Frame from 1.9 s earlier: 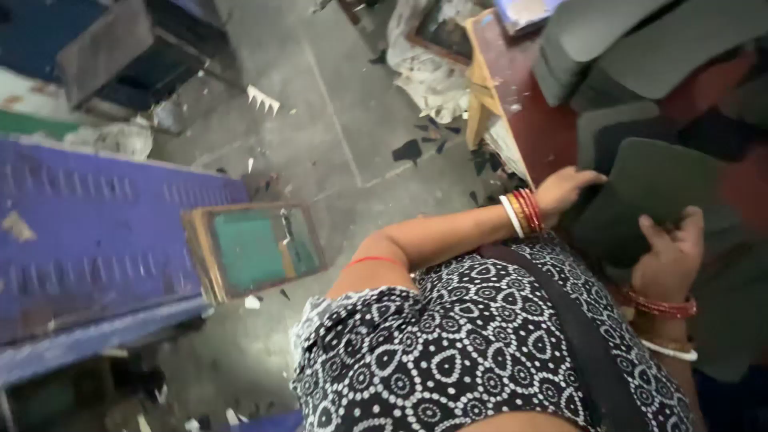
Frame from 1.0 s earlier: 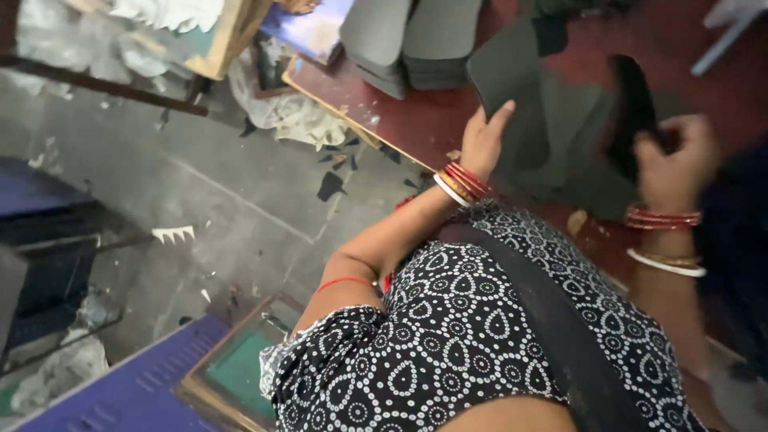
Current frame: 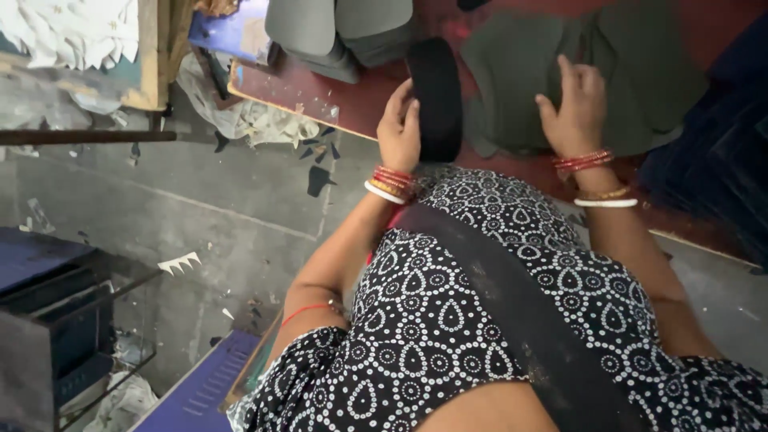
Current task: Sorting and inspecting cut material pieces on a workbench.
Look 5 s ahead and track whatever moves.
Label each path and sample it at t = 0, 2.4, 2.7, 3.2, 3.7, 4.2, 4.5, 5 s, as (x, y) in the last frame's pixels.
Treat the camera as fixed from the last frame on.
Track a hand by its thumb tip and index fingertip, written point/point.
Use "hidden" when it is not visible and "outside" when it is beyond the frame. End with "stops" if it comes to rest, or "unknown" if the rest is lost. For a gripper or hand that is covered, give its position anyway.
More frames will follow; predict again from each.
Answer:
bunch of dark green and black cut fabric pieces: hidden hidden (554, 38) (489, 55) (496, 57) (487, 48) (475, 51) (481, 55)
left hand: (420, 101)/(415, 79) (470, 92)/(469, 78) (466, 52)/outside (489, 78)/(514, 72) (490, 86)/(503, 75) (498, 81)/(508, 70) (485, 75)/(507, 75) (491, 83)/(497, 61)
right hand: (541, 96)/(558, 55) outside outside (547, 34)/(557, 5) (527, 77)/(568, 24) (520, 90)/(554, 37) (546, 71)/(566, 46) (528, 70)/(549, 54)

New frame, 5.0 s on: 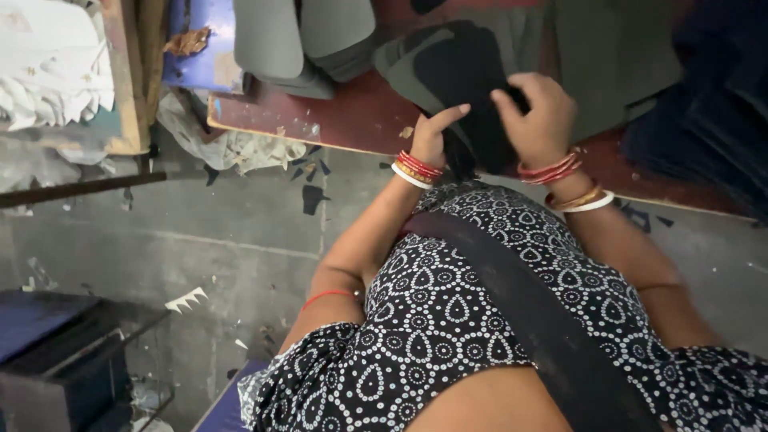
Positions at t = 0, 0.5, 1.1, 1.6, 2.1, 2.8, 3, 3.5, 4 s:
bunch of dark green and black cut fabric pieces: (450, 84) (437, 93) (456, 89) (432, 92) (446, 85) (459, 83) (457, 72) (422, 82) (467, 65)
left hand: (463, 110)/(467, 87) (456, 128)/(462, 105) (460, 107)/(478, 95) (447, 128)/(458, 121) (459, 89)/(472, 82) (460, 93)/(469, 77) (469, 88)/(475, 72) (439, 92)/(447, 78) (479, 80)/(489, 70)
right hand: (497, 93)/(514, 77) (467, 101)/(481, 77) (498, 98)/(516, 68) (481, 103)/(485, 78) (490, 91)/(502, 71) unknown

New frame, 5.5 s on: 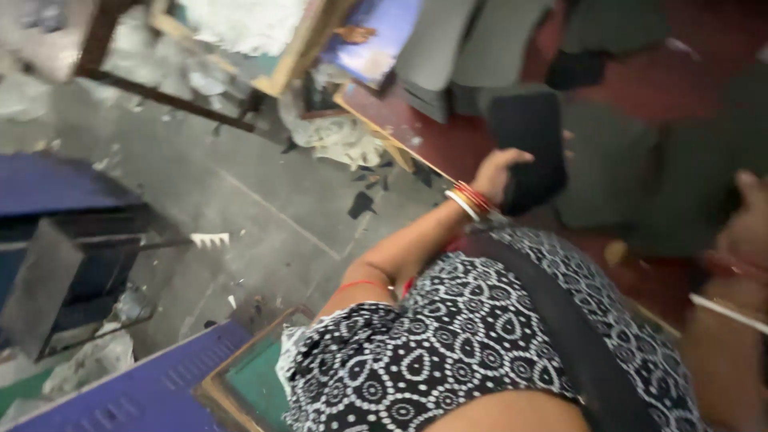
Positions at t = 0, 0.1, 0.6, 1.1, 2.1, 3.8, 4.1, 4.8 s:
bunch of dark green and black cut fabric pieces: (528, 146) (536, 144) (569, 155) (550, 155) (588, 173) (598, 153) (610, 153) (567, 142)
left hand: (527, 161)/(559, 133) (530, 160)/(564, 131) (565, 167)/(598, 140) (559, 165)/(575, 165) (577, 177)/(591, 176) (603, 151)/(616, 160) (606, 159)/(616, 168) (554, 146)/(573, 148)

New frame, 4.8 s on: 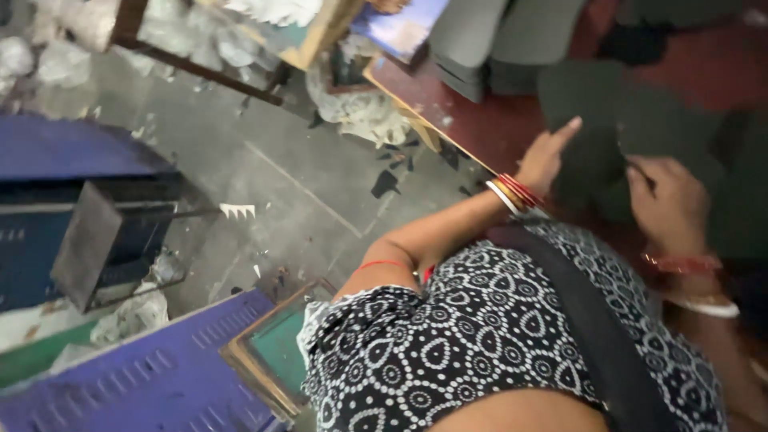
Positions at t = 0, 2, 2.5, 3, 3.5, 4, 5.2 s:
left hand: (571, 131)/(592, 133) (572, 156)/(578, 145) (569, 158)/(574, 148) (577, 133)/(586, 129) (611, 101)/(659, 112) (614, 116)/(630, 106) (606, 122)/(636, 128)

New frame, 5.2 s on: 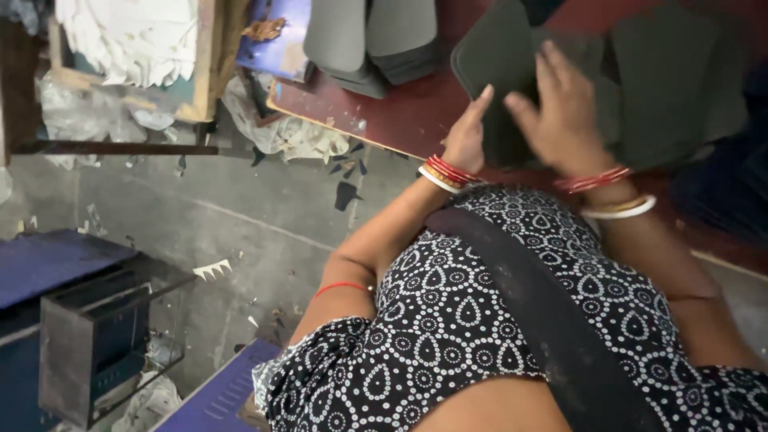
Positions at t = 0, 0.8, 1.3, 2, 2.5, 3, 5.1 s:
bunch of dark green and black cut fabric pieces: (498, 78) (478, 81) (497, 78) (489, 91) (509, 87) (531, 96) hidden
left hand: (484, 91)/(513, 86) (462, 79)/(491, 68) (478, 71)/(520, 66) (466, 85)/(498, 83) (504, 93)/(514, 80) (520, 94)/(545, 89) (459, 60)/(473, 54)
right hand: (518, 99)/(546, 57) (553, 75)/(568, 41) (606, 81)/(625, 46) (531, 108)/(535, 72) (525, 112)/(551, 65) (572, 112)/(586, 90) unknown

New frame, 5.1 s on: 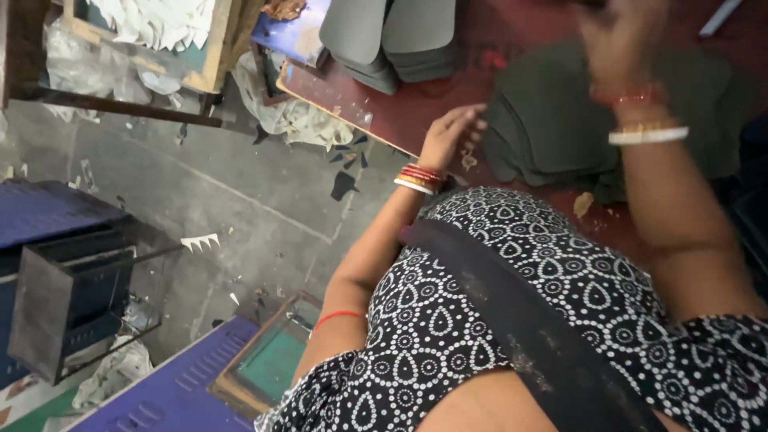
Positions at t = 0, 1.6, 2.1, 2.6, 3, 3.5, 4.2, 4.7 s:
bunch of dark green and black cut fabric pieces: hidden hidden hidden hidden (508, 115) (489, 124) (421, 118) (480, 116)
left hand: (471, 114)/(485, 109) (457, 108)/(456, 103) (463, 108)/(458, 107) (496, 94)/(487, 67) (508, 111)/(541, 104) (491, 139)/(508, 144) (402, 105)/(443, 92) (466, 112)/(497, 122)

